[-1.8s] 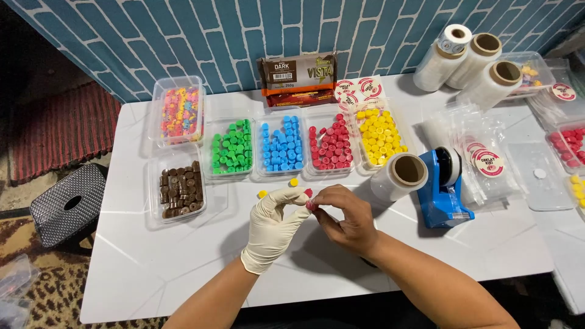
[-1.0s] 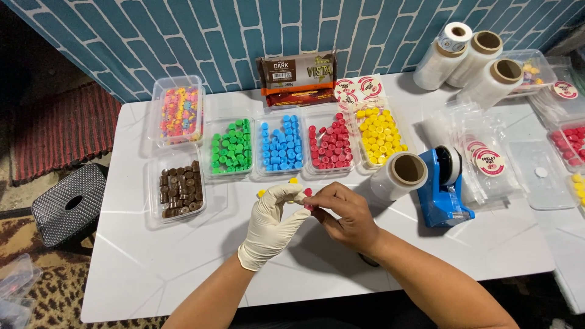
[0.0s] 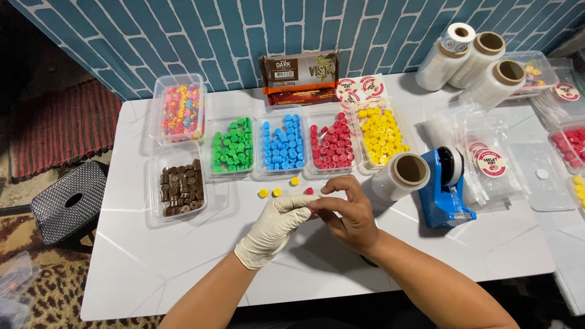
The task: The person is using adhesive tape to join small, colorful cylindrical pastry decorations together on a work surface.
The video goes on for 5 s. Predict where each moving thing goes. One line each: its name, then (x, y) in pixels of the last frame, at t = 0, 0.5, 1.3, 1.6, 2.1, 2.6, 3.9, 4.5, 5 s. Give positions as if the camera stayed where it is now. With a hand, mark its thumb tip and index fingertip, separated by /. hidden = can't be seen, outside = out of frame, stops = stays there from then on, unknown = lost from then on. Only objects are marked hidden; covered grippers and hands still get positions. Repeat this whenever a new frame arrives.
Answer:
left hand: (314, 208)/(317, 199) (310, 204)/(311, 189) (313, 202)/(310, 189) (314, 208)/(309, 194) (318, 208)/(314, 196) (319, 209)/(314, 194) (316, 210)/(308, 194) (318, 214)/(309, 192) (320, 214)/(311, 197)

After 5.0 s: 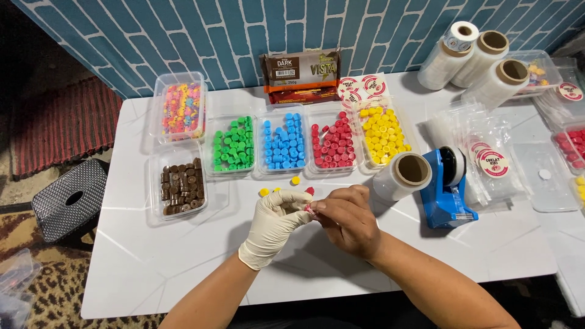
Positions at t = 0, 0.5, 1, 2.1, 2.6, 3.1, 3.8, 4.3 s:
left hand: (321, 214)/(312, 197) (317, 215)/(308, 197) (310, 202)/(310, 193) (310, 200)/(304, 195) (312, 206)/(306, 198) stops
right hand: (315, 210)/(314, 208) (311, 209)/(310, 208) (313, 205)/(310, 210) (314, 204)/(310, 210) (312, 203)/(313, 210) (314, 203)/(313, 206) (313, 209)/(316, 214) (317, 207)/(319, 189)

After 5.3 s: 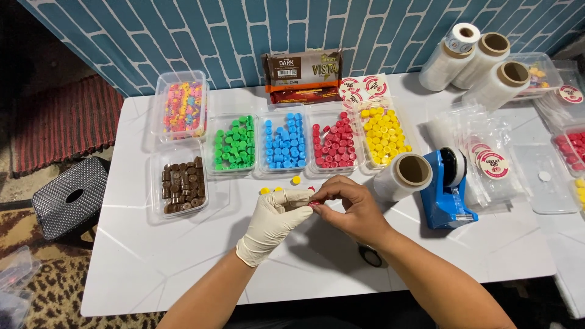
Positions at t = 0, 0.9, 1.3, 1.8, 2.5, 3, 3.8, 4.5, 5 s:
small red cylindrical candy: (312, 204) (310, 197) (313, 202) (308, 202) (296, 197) (301, 198) stops
left hand: (318, 206)/(315, 188) (315, 197)/(312, 189) (320, 205)/(312, 189) (315, 204)/(308, 190) (298, 196)/(295, 190) (302, 199)/(300, 192) (303, 200)/(303, 193) stops
right hand: (313, 208)/(316, 197) (315, 205)/(313, 210) (319, 206)/(322, 204) (316, 206)/(315, 190) (376, 232)/(368, 224) (473, 205)/(458, 204) (471, 194)/(460, 189) (467, 189)/(455, 188) (466, 191)/(456, 187)

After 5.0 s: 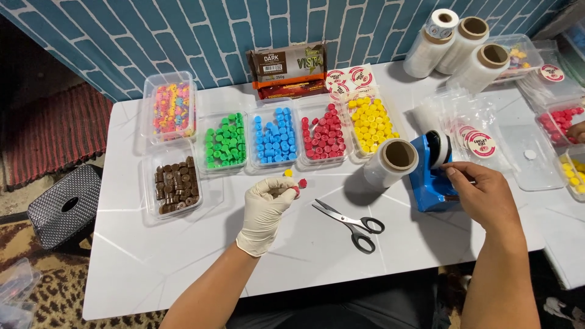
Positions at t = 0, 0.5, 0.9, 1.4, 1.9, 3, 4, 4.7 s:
strip of clear adhesive tape: hidden hidden hidden hidden (447, 171) (450, 200) (449, 203) (384, 222)
right hand: (452, 172)/(442, 169) (448, 169)/(440, 167) (445, 173)/(440, 169) (446, 171)/(442, 169) (452, 172)/(465, 158) (453, 208)/(477, 198) (452, 204)/(469, 206) (387, 227)/(394, 212)

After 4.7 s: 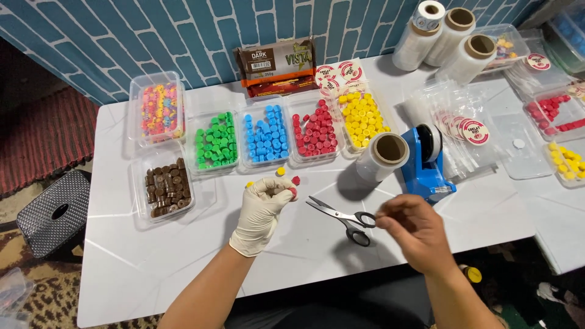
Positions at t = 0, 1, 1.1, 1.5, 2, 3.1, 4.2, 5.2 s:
strip of clear adhesive tape: (377, 217) (300, 191) (300, 190) hidden hidden hidden hidden hidden
left hand: (293, 194)/(291, 186) (300, 189)/(294, 178) (302, 190)/(295, 178) (301, 189)/(298, 176) (303, 193)/(297, 184) (295, 183)/(296, 185) (297, 188)/(300, 185) (298, 182)/(308, 187)
right hand: (380, 222)/(387, 206) (302, 193)/(306, 165) (302, 193)/(307, 164) (304, 191)/(307, 159) (300, 199)/(299, 166) (295, 199)/(291, 188) (301, 187)/(296, 176) (305, 189)/(294, 185)

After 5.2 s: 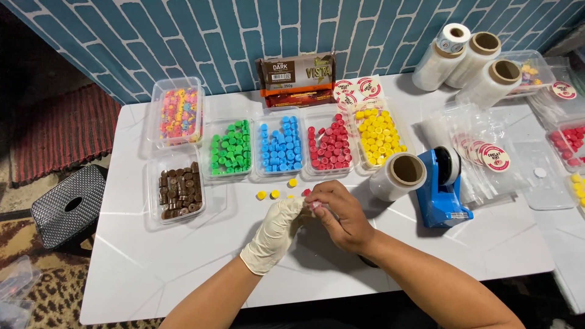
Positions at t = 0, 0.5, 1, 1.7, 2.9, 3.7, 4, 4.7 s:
left hand: (311, 197)/(320, 202) (320, 213)/(314, 193) (311, 207)/(307, 190) (310, 204)/(303, 182) (314, 211)/(307, 191) (305, 204)/(303, 185) (310, 207)/(304, 186) (313, 210)/(307, 184)
right hand: (318, 205)/(307, 200) (313, 201)/(309, 214) (313, 198)/(304, 200) (308, 208)/(304, 184) (304, 217)/(305, 202) (305, 213)/(308, 200) stops

